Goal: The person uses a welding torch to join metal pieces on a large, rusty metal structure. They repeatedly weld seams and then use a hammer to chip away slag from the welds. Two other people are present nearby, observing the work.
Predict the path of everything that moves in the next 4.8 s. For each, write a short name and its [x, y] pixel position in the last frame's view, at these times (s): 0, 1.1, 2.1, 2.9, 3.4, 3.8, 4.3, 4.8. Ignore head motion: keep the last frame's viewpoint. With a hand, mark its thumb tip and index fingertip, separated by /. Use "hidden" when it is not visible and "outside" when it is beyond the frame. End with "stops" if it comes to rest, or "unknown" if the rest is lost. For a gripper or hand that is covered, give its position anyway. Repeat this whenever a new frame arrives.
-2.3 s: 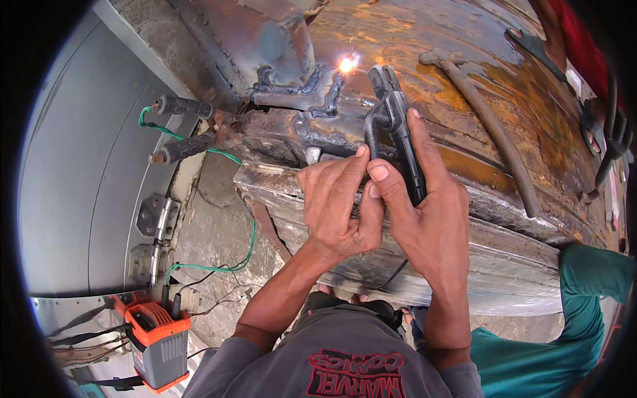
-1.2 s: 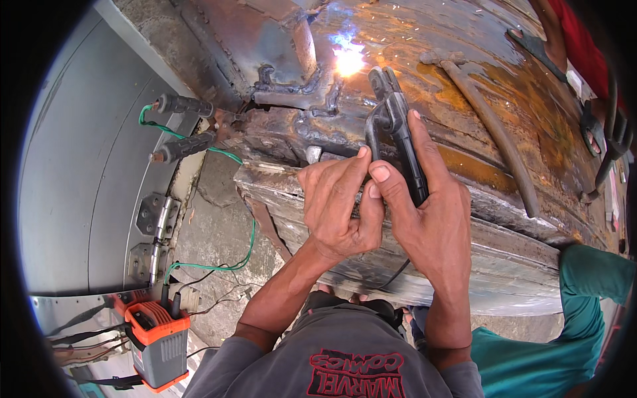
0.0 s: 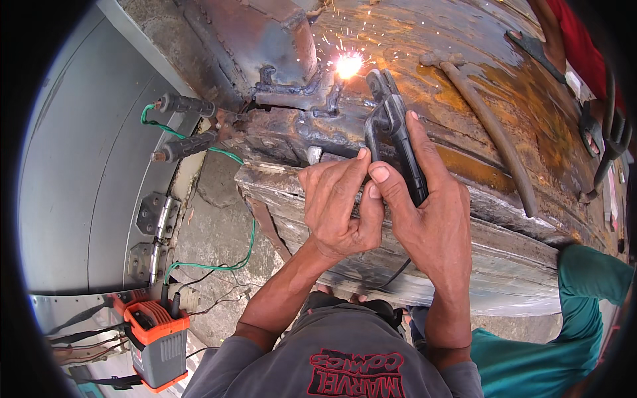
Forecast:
black welding electrode holder: [398, 130] [395, 108] [393, 115] [404, 103] [405, 102] [422, 110] [344, 167] [306, 235]
ball-peen hammer: [483, 118] [483, 118] [483, 118] [483, 118] [483, 118] [483, 118] [483, 118] [470, 85]
left hand: [369, 183]/[365, 150] [379, 176]/[360, 131] [373, 173]/[358, 131] [383, 182]/[368, 131] [383, 180]/[370, 131] [407, 208]/[395, 170] [379, 255]/[373, 201] [339, 296]/[331, 275]
right hand: [375, 170]/[413, 125] [408, 154]/[415, 114] [407, 154]/[413, 115] [416, 148]/[423, 109] [416, 145]/[425, 106] [425, 162]/[439, 121] [468, 192]/[490, 147] [489, 139]/[492, 98]

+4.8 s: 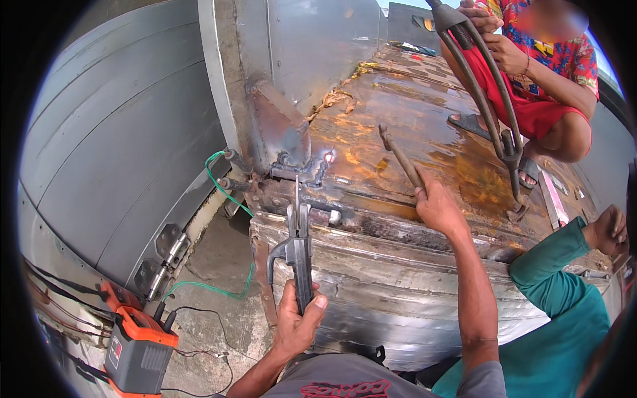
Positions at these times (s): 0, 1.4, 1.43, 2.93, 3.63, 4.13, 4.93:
black welding electrode holder: [300, 254] [285, 263] [285, 264] [297, 263] [359, 197] [416, 162] [364, 173]
ball-peen hammer: [404, 163] [348, 127] [350, 123] [383, 134] [406, 167] stops
left hand: [321, 298]/[315, 286] [312, 305]/[302, 291] [311, 307]/[301, 293] [320, 302]/[307, 288] [360, 235]/[362, 233] [374, 225]/[379, 206] [373, 257]/[361, 207]
right hand: [418, 194]/[419, 168] [364, 147]/[367, 118] [367, 147]/[371, 118] [397, 145]/[401, 131] [375, 239]/[382, 210] [413, 186]/[424, 165] [370, 194]/[372, 181]

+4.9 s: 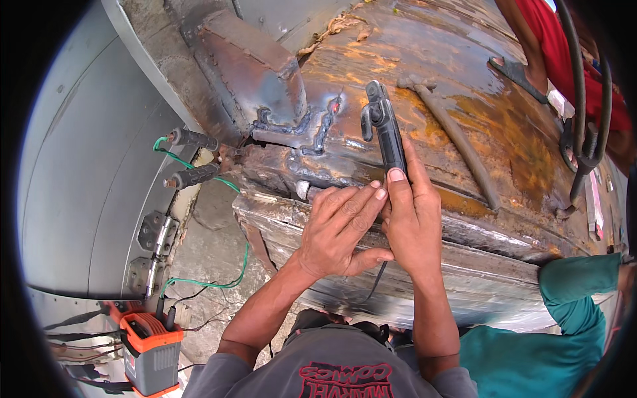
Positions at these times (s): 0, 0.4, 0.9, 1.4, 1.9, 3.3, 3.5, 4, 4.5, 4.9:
black welding electrode holder: [387, 134] [381, 133] [380, 133] [378, 133] [378, 134] [389, 135] [384, 136] [374, 136] stops
left hand: [394, 261]/[381, 190] [390, 248]/[379, 191] [381, 237]/[377, 193] [379, 236]/[376, 192] [389, 262]/[375, 190] [392, 269]/[379, 196] [391, 267]/[377, 196] [390, 263]/[372, 192] stops
right hand: [397, 171]/[399, 145] [390, 167]/[395, 143] [388, 168]/[394, 145] [388, 168]/[392, 142] [388, 170]/[393, 144] [393, 175]/[400, 149] [391, 177]/[397, 154] [384, 173]/[388, 148] stops

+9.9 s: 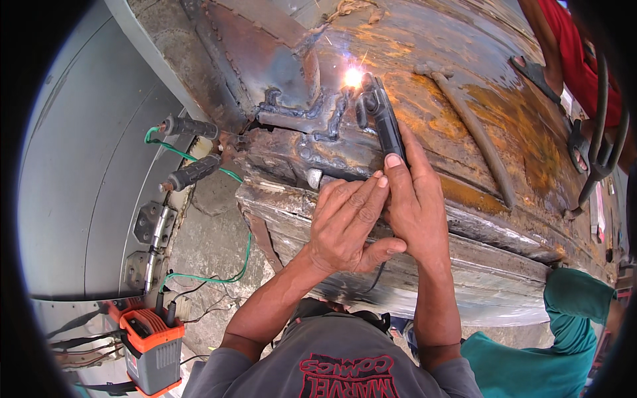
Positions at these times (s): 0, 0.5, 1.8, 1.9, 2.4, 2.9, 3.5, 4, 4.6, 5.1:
black welding electrode holder: [384, 121] [389, 120] [386, 126] [400, 127] [387, 119] [384, 120] [383, 120] [383, 122] [385, 116] [384, 116]
right hand: [394, 156]/[402, 132] [398, 162]/[403, 133] [398, 161]/[406, 127] [408, 156]/[413, 125] [399, 160]/[402, 136] [396, 158]/[400, 134] [394, 158]/[398, 138] [394, 159]/[398, 138] [396, 157]/[399, 132] [395, 153]/[400, 132]

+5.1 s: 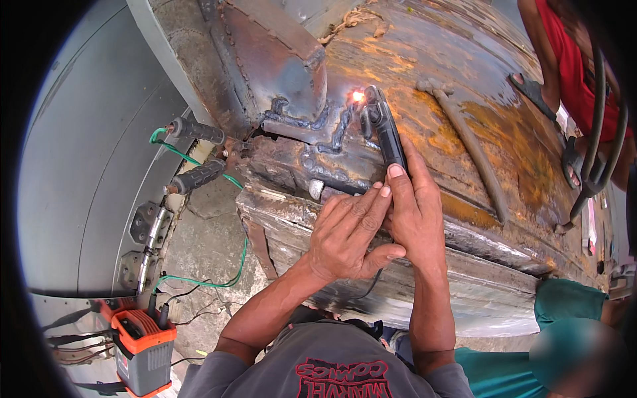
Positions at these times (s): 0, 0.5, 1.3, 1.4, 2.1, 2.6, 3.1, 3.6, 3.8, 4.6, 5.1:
black welding electrode holder: [386, 131] [386, 131] [384, 136] [384, 135] [433, 130] [428, 139] [423, 191] [349, 247] [302, 284] [263, 307] [247, 305]
ball-peen hammer: [468, 138] [468, 138] [468, 138] [468, 138] [468, 138] [468, 138] [468, 138] [468, 138] [468, 138] [428, 101] [458, 102]
left hand: [405, 254]/[385, 187] [406, 251]/[383, 187] [407, 256]/[383, 189] [406, 255]/[383, 189] [404, 261]/[388, 191] [403, 261]/[391, 196] [403, 264]/[373, 245] [369, 291]/[382, 254] [315, 318]/[342, 289] [297, 344]/[290, 337] [275, 345]/[272, 340]
right hand: [395, 168]/[400, 147] [396, 165]/[399, 138] [395, 168]/[399, 148] [395, 168]/[399, 148] [434, 163]/[444, 136] [435, 172]/[443, 143] [421, 250]/[430, 206] [374, 311]/[377, 260] [455, 212]/[477, 172] [444, 146]/[459, 112] [458, 126]/[463, 118]

